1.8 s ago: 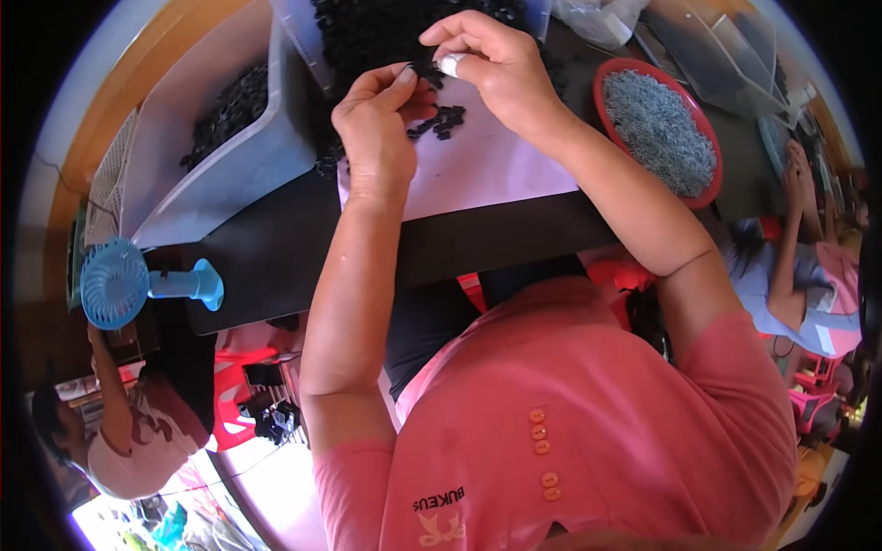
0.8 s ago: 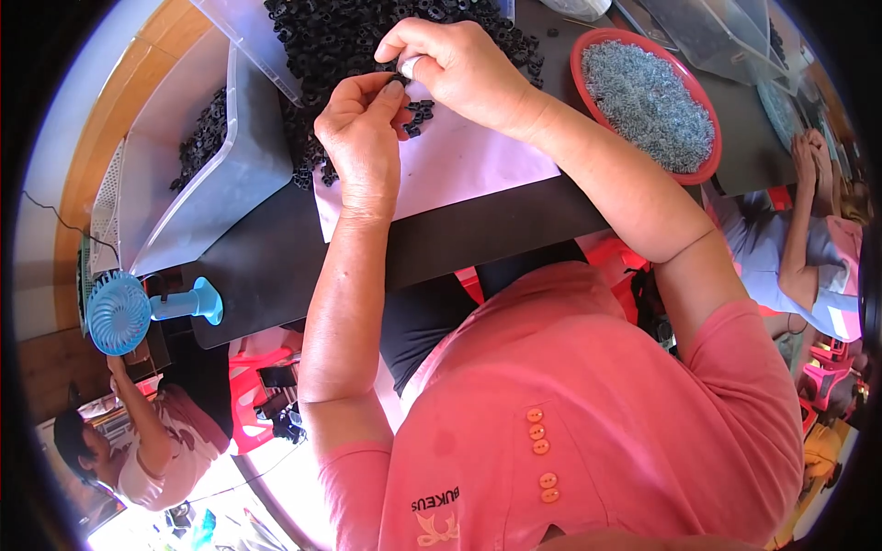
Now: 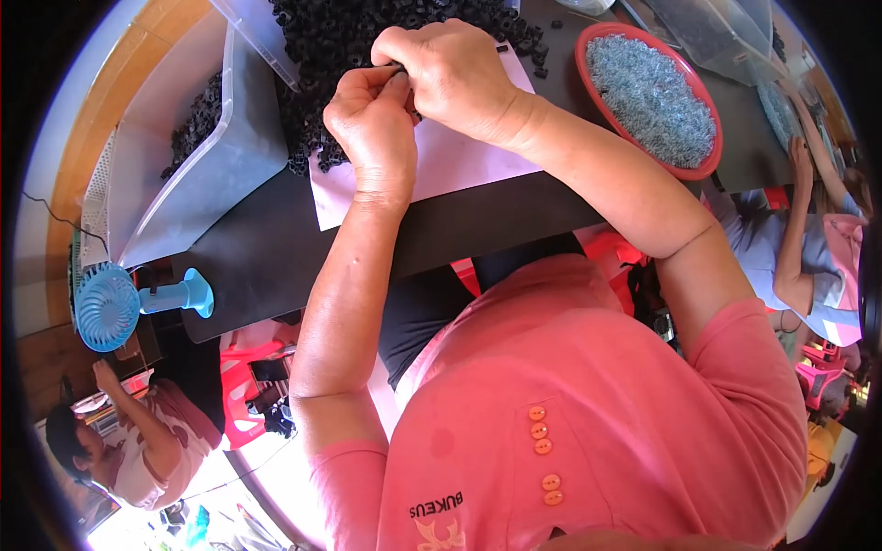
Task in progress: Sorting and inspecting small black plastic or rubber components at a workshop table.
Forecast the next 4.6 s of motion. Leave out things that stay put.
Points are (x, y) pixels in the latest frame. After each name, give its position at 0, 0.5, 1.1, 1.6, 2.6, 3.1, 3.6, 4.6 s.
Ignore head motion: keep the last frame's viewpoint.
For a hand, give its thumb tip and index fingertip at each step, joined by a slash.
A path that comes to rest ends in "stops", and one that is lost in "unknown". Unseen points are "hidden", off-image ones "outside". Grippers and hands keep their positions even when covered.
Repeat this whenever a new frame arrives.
small black plastic clip piece: (400, 70) (402, 66) (402, 63) (401, 61) (192, 30) hidden hidden hidden
left hand: (402, 72)/(403, 75) (400, 71)/(401, 73) (392, 72)/(394, 74) (384, 61)/(391, 61) (204, 47)/(195, 50) (443, 119)/(441, 110) (408, 57)/(414, 67) (390, 81)/(384, 71)
right hand: (400, 77)/(393, 64) (422, 52)/(384, 35) (395, 73)/(373, 59) (404, 72)/(399, 50) (404, 31)/(420, 5) outside (426, 52)/(414, 57) (444, 29)/(437, 34)

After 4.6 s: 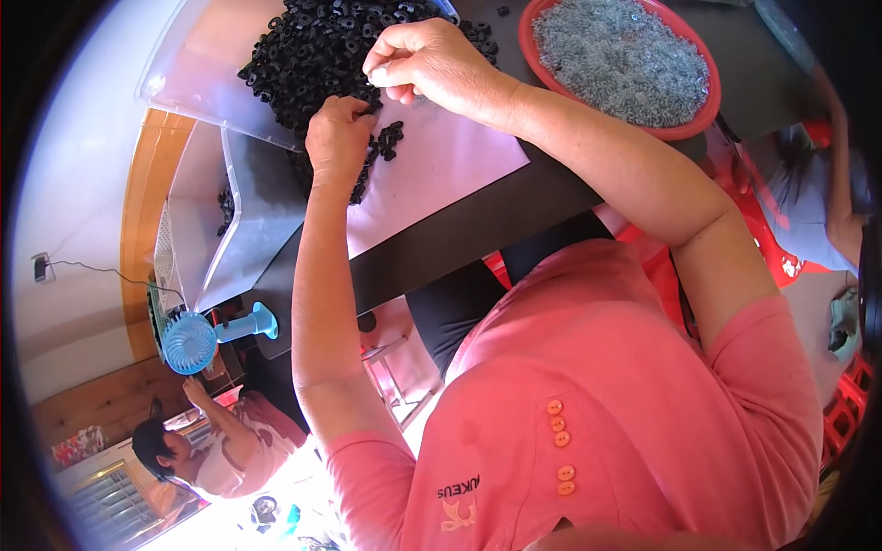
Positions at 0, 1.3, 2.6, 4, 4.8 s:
small black plastic clip piece: hidden (326, 117) (328, 106) (370, 97) (386, 99)
left hand: (373, 118)/(366, 111) (325, 120)/(329, 115) (318, 112)/(325, 105) (368, 103)/(372, 100) (389, 103)/(389, 105)
right hand: (373, 76)/(372, 81) (390, 107)/(375, 106) (365, 151)/(357, 151) (379, 85)/(365, 86) (387, 93)/(369, 95)

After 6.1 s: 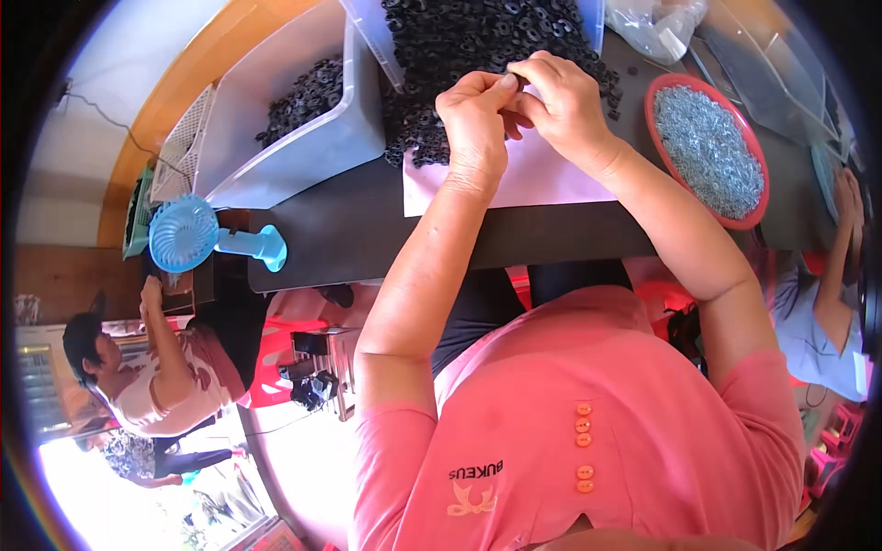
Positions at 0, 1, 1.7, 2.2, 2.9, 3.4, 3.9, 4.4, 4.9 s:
left hand: (510, 76)/(519, 88) (453, 99)/(441, 80) (466, 127)/(417, 86) (503, 110)/(460, 66) (500, 133)/(500, 114) (528, 121)/(524, 118) (508, 61)/(514, 72) (497, 93)/(499, 73) (495, 87)/(491, 83)
right hand: (513, 94)/(521, 77) (550, 77)/(540, 69) (521, 114)/(514, 101) (532, 101)/(519, 94) (546, 49)/(535, 45) (542, 49)/(534, 47) (523, 56)/(513, 57) (538, 47)/(534, 49) (522, 65)/(518, 68)

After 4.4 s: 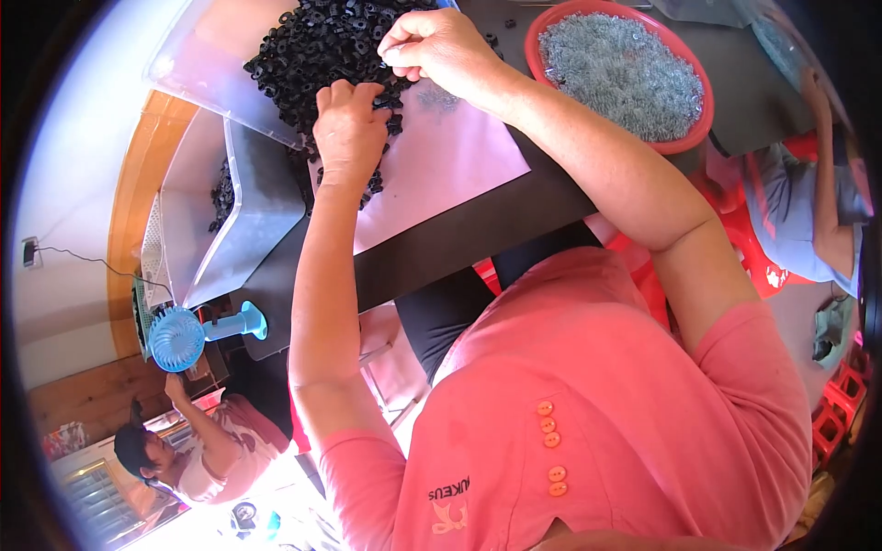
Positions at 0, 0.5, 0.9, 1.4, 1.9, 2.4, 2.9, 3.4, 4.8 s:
small black plastic clip piece: hidden (374, 107) (390, 121) (337, 122) (328, 120) (334, 123) (372, 120) (389, 114) (396, 118)
left hand: (383, 111)/(376, 92) (372, 112)/(369, 108) (377, 120)/(382, 118) (328, 124)/(331, 121) (320, 125)/(325, 120) (327, 128)/(330, 122) (366, 125)/(368, 121) (389, 122)/(388, 115) (391, 122)/(395, 119)
right hand: (386, 58)/(386, 60) (383, 81)/(382, 85) (379, 105)/(379, 106) (405, 105)/(397, 103) (417, 123)/(407, 117) (418, 146)/(405, 142) (416, 151)/(399, 151) (400, 104)/(387, 103) (386, 105)/(372, 102)

